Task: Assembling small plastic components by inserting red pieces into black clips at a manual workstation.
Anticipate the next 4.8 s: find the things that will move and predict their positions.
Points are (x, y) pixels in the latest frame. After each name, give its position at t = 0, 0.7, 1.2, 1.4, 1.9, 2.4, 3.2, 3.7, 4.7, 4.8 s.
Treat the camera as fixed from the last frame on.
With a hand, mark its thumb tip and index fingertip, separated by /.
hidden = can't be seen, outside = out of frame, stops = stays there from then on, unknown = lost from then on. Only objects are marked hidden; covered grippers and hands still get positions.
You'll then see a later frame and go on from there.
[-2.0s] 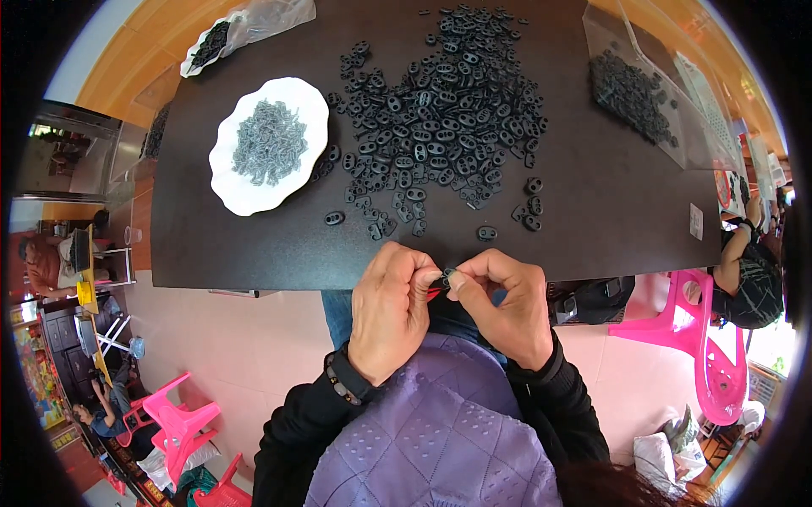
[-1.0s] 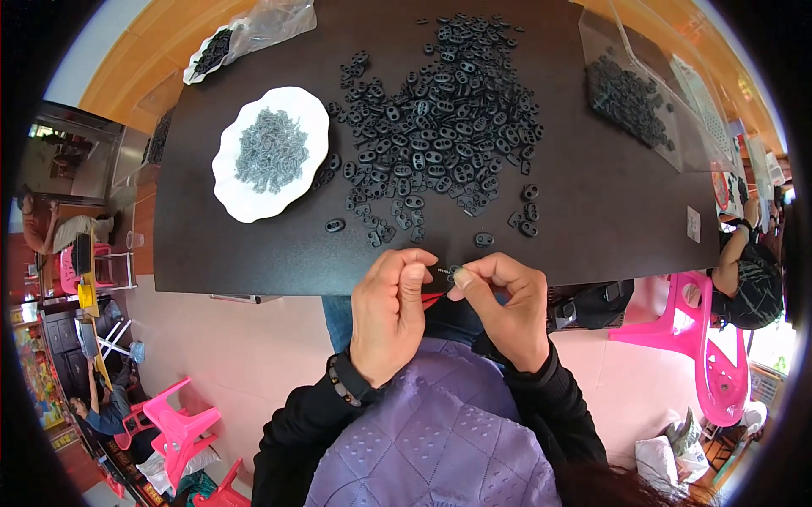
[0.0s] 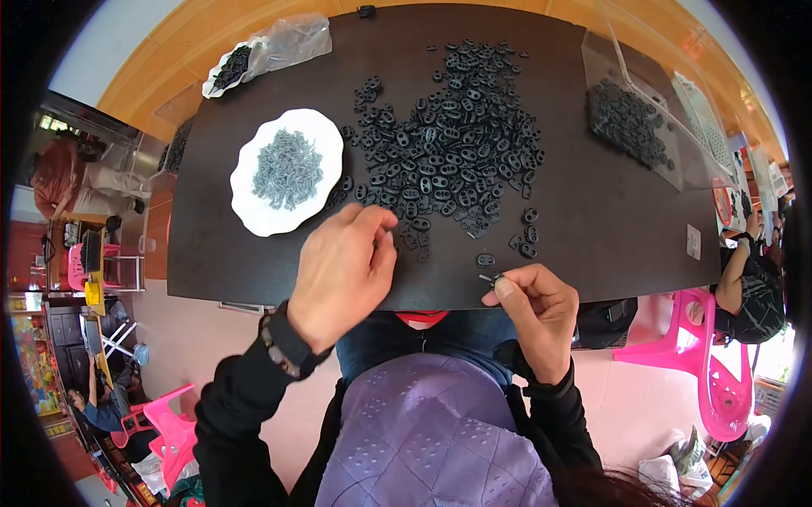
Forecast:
small black plastic plunger insert: (497, 279) (492, 276) (462, 287) (466, 281) (478, 268) (467, 272) (459, 306) (454, 305) (459, 318) hidden
black oval two-hole cord lock housing: (420, 224) (430, 248) (437, 265) (452, 276) (468, 278) (450, 295) (434, 298) (438, 300) (448, 317) (450, 319)
tiny metal spring: (486, 279) (481, 273) (452, 285) (454, 282) (457, 275) (459, 268) (448, 304) (447, 304) hidden hidden
left hand: (383, 235)/(389, 223) (411, 211)/(404, 205) (416, 262)/(433, 256) (436, 275)/(449, 262) (455, 291)/(460, 267) (443, 309)/(454, 277) (436, 319)/(438, 277) (439, 320)/(438, 281) (451, 337)/(449, 298) (451, 340)/(449, 300)
right hand: (501, 285)/(497, 285) (497, 281)/(493, 281) (471, 284)/(459, 289) (474, 281)/(462, 283) (488, 271)/(478, 274) (479, 268)/(468, 270) (468, 303)/(465, 310) (464, 307)/(464, 310) (466, 315)/(445, 304) (464, 316)/(436, 307)

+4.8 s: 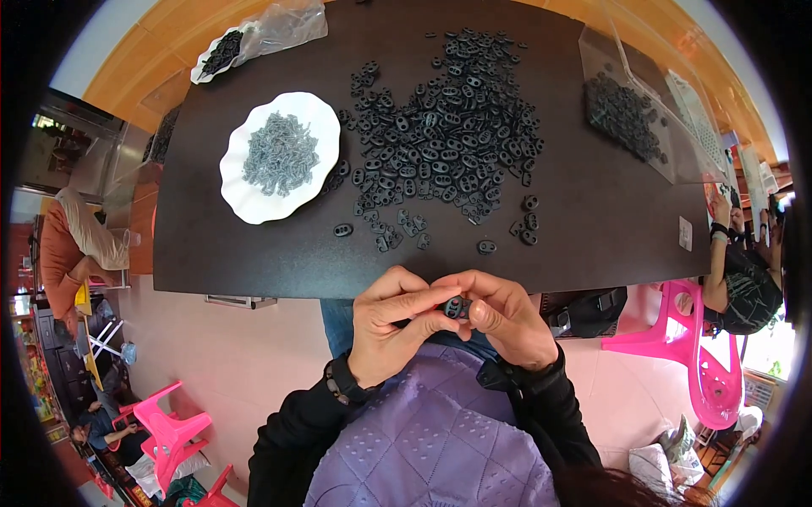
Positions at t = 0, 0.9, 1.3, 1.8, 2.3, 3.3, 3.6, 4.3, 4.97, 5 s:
left hand: (455, 329)/(454, 287) (453, 322)/(456, 285) (448, 323)/(453, 288) (447, 331)/(454, 292) (449, 328)/(457, 293) (389, 271)/(392, 252) (389, 270)/(394, 254) (402, 272)/(404, 259) stops
right hand: (471, 304)/(440, 295) (478, 303)/(444, 309) (472, 309)/(434, 300) (473, 314)/(434, 302) (471, 313)/(439, 307) (693, 89)/(692, 80) (663, 77)/(662, 72) (477, 222)/(478, 214) stops

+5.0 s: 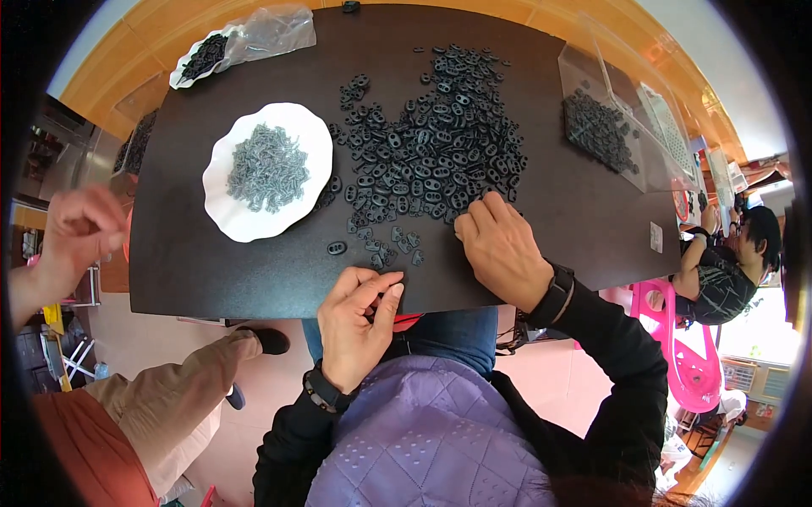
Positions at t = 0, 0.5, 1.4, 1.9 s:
left hand: (398, 287)/(397, 274) (414, 292)/(423, 293) (375, 285)/(381, 290) (364, 290)/(370, 295)
right hand: (469, 236)/(470, 232) (440, 299)/(431, 286) (459, 277)/(447, 265) (434, 261)/(423, 253)

